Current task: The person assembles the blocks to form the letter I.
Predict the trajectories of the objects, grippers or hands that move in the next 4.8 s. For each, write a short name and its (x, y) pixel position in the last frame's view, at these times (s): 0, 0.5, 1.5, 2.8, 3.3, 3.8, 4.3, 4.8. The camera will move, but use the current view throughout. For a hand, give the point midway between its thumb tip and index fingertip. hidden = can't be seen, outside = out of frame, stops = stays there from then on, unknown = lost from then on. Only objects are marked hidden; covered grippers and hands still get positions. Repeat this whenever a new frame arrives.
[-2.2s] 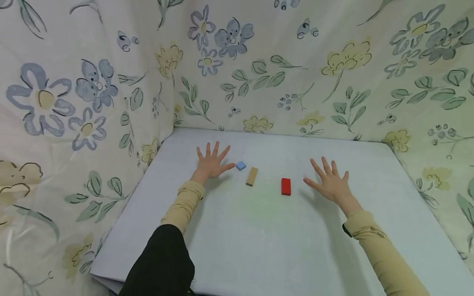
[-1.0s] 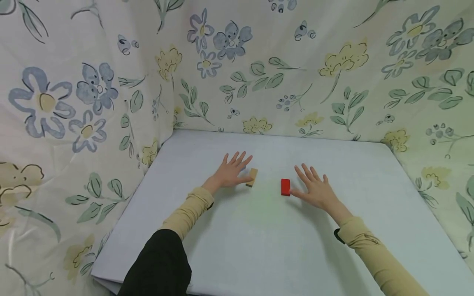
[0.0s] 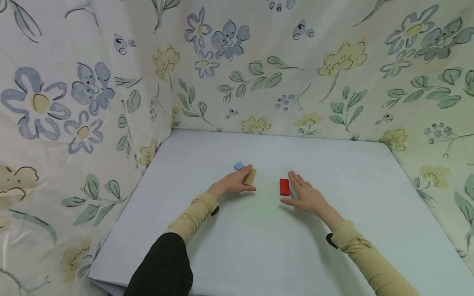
red rectangular block: (284, 187) (284, 187) (284, 187) (284, 186) (284, 185) (285, 180) (285, 178) (282, 177)

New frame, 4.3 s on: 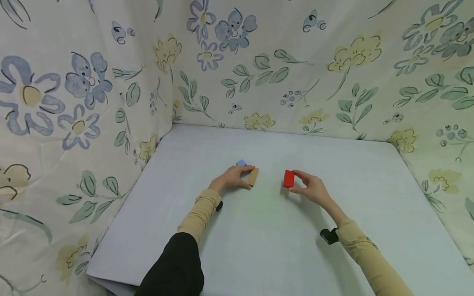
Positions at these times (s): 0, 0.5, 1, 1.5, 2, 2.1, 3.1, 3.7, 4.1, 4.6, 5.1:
red rectangular block: (289, 178) (287, 177) (282, 179) (278, 181) (276, 183) (276, 184) (272, 189) (271, 192) stops

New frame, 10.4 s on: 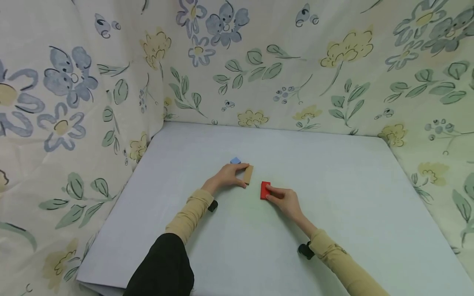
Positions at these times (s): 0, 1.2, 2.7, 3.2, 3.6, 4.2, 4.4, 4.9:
tan wooden block: (248, 174) (251, 168) (267, 158) (266, 162) (267, 165) (267, 170) stops
left hand: (248, 176) (251, 170) (267, 160) (266, 163) (267, 166) (267, 171) stops

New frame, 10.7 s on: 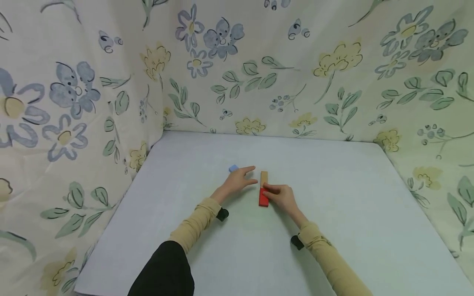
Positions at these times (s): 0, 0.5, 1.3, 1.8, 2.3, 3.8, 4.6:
small blue block: (233, 169) (233, 169) (234, 169) (234, 169) (234, 169) (264, 154) (265, 161)
left hand: (256, 174) (238, 166) (233, 170) (233, 169) (232, 169) (262, 154) (263, 159)

